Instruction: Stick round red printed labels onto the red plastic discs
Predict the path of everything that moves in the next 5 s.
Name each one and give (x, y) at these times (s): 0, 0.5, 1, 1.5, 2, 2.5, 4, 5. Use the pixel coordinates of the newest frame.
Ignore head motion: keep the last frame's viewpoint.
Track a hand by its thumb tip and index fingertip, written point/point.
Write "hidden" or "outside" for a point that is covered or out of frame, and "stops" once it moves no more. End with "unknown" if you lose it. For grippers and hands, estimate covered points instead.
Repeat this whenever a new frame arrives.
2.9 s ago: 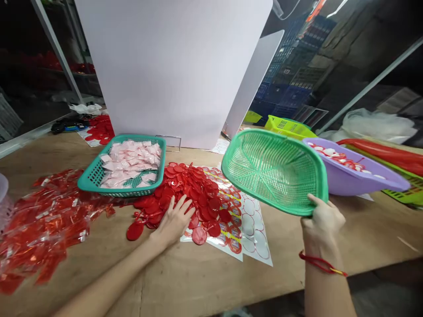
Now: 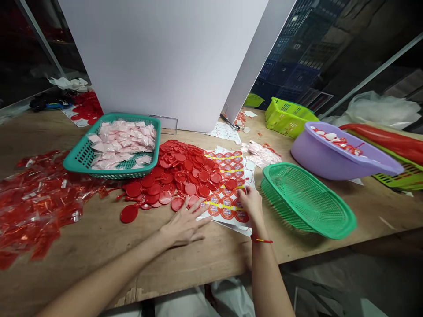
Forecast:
sheet of round red labels: (226, 187) (250, 164) (234, 188) (219, 210) (221, 212) (224, 222) stops
red plastic disc with stem: hidden hidden hidden (133, 209) (169, 240) (165, 235) (165, 234) (164, 238)
round red printed label: hidden hidden hidden (185, 245) (191, 258) (195, 264) (195, 244) (163, 237)
left hand: (203, 230)/(212, 216) (197, 185)/(201, 179) (152, 208)/(157, 201) (132, 215)/(136, 213) (161, 238)/(174, 237) (198, 269)/(196, 288) (183, 256)/(183, 246) (164, 253)/(163, 219)
right hand: (240, 190)/(239, 191) (273, 160)/(270, 159) unknown

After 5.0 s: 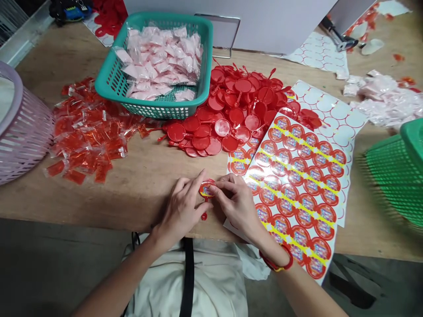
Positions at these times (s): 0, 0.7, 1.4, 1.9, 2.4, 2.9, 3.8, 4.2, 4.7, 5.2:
sheet of round red labels: (294, 188) (294, 188) (294, 188) (294, 188) (294, 188) (294, 188) (294, 188) (294, 188) (294, 188) (298, 196)
red plastic disc with stem: (207, 188) (208, 188) (220, 189) (231, 200) (221, 198) (218, 198) (223, 216) (220, 215) (172, 182) (174, 178)
round red printed label: (207, 188) (208, 188) (221, 190) (232, 200) (222, 198) (219, 199) (224, 217) (220, 215) (173, 182) (174, 178)
left hand: (207, 203)/(208, 169) (205, 200)/(207, 174) (229, 190)/(219, 179) (228, 207)/(231, 189) (229, 204)/(226, 190) (227, 201)/(226, 191) (224, 223)/(243, 215) (226, 218)/(235, 217) (182, 182)/(184, 173) (272, 248)/(263, 248)
right hand: (211, 186)/(207, 188) (212, 186)/(212, 167) (233, 201)/(226, 204) (241, 206)/(234, 212) (234, 207)/(228, 211) (232, 204)/(225, 209) (239, 222)/(232, 226) (233, 222)/(230, 226) (267, 229)/(263, 219) (274, 264)/(269, 260)

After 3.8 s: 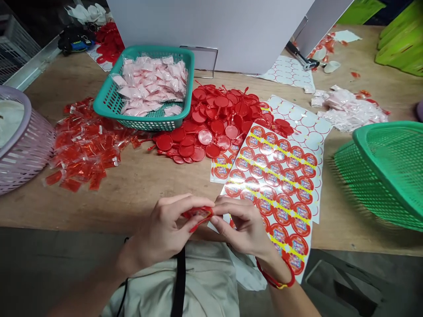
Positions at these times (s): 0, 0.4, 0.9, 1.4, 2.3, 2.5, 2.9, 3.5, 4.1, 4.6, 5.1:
sheet of round red labels: (272, 191) (272, 191) (272, 191) (268, 194) (277, 194) (277, 194) (285, 182) stops
red plastic disc with stem: (199, 213) (196, 213) (162, 187) (168, 184) stops
round red printed label: (199, 213) (196, 213) (162, 187) (168, 184) stops
round red printed label: hidden hidden (238, 230) (238, 230) (244, 237) (251, 235) (254, 223) (261, 175) (249, 189) (225, 196) (222, 198)
left hand: (199, 219)/(213, 210) (202, 214)/(208, 213) (169, 186)/(172, 179) (245, 242)/(243, 246) (238, 237)/(230, 251) (232, 231)/(223, 250) (250, 235)/(251, 230) (189, 161)/(188, 147) (217, 189)/(219, 186) (221, 194)/(220, 197) (221, 212)/(220, 177)
right hand: (212, 217)/(205, 220) (208, 218)/(205, 221) (241, 225)/(240, 217) (250, 258)/(245, 255) (241, 242)/(243, 242) (251, 230)/(253, 239) (267, 221)/(271, 231) (258, 192)/(264, 178) (260, 191)/(256, 194) (233, 197)/(231, 195) (231, 193)/(233, 199)

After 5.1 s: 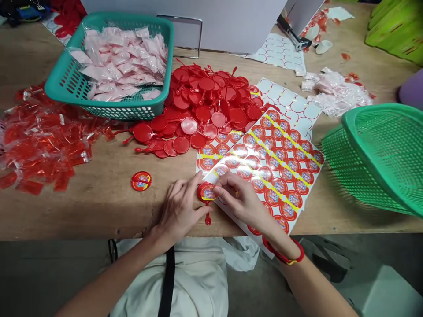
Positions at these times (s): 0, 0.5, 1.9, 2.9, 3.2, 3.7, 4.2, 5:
sheet of round red labels: (271, 172) (271, 172) (271, 172) (271, 172) (272, 179) (286, 168) (275, 172) (281, 173)
red plastic disc with stem: (207, 192) (206, 192) (213, 190) (140, 181) stops
round red printed label: (207, 192) (206, 192) (213, 190) (140, 181) stops
round red printed label: (247, 220) (247, 220) (247, 220) (247, 220) (247, 220) (267, 227) (282, 198) (268, 186)
left hand: (207, 206)/(204, 170) (206, 207)/(204, 171) (213, 191)/(211, 180) (229, 241)/(228, 240) (256, 228)/(249, 230) (249, 220)/(247, 239) (235, 195)/(227, 207) (209, 159)/(210, 143)
right hand: (215, 186)/(218, 193) (213, 189)/(214, 194) (223, 198)/(216, 204) (256, 238)/(246, 232) (254, 244)/(251, 236) (259, 225)/(250, 226) (284, 199)/(282, 203) (268, 190)/(263, 188)

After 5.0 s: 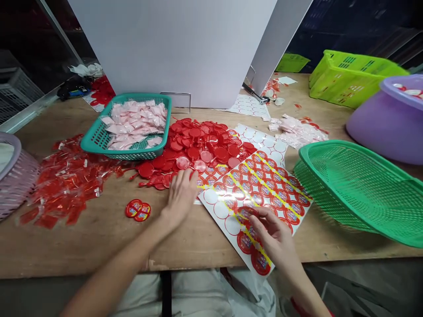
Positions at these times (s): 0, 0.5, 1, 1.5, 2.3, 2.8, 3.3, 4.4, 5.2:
red plastic disc with stem: hidden hidden (197, 167) (236, 203) (230, 211) (231, 209) (228, 210) (227, 211) (227, 214)
round red printed label: (246, 212) (249, 200) (256, 197) (254, 190) (233, 209) (231, 205) (228, 212) stops
left hand: (201, 190)/(201, 177) (184, 171)/(197, 169) (193, 160)/(193, 162) (215, 196)/(208, 197) (233, 219)/(231, 199) (227, 206)/(226, 210) (227, 223)/(225, 192) (227, 223)/(224, 202) (229, 211)/(219, 205)
right hand: (249, 216)/(247, 215) (244, 215)/(249, 201) (250, 214)/(257, 199) (245, 205)/(256, 192) (239, 208)/(237, 210) (237, 207)/(236, 202) (234, 207)/(235, 212) (229, 209)/(229, 210) (236, 226)/(230, 229)

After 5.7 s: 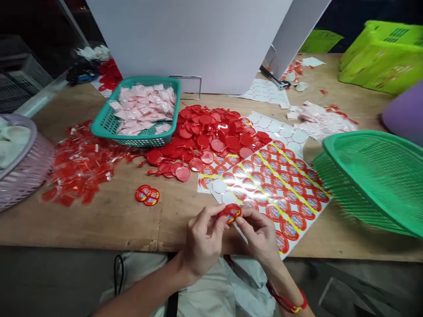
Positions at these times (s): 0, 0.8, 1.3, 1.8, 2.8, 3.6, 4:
sheet of round red labels: (273, 191) (273, 191) (273, 191) (273, 191) (262, 192) stops
red plastic disc with stem: (230, 212) (187, 226) (183, 224) (182, 223) (136, 195) stops
round red printed label: (230, 212) (187, 226) (183, 224) (182, 223) (136, 195) stops
left hand: (224, 218)/(225, 206) (194, 228)/(194, 227) (190, 229)/(191, 229) (189, 225)/(191, 227) (256, 240)/(256, 244) (243, 227)/(243, 236) (244, 228)/(243, 237)
right hand: (234, 215)/(233, 219) (201, 229)/(200, 236) (196, 230)/(196, 239) (194, 226)/(194, 232) (263, 248)/(260, 248) (250, 230)/(247, 235) (249, 231)/(245, 237)

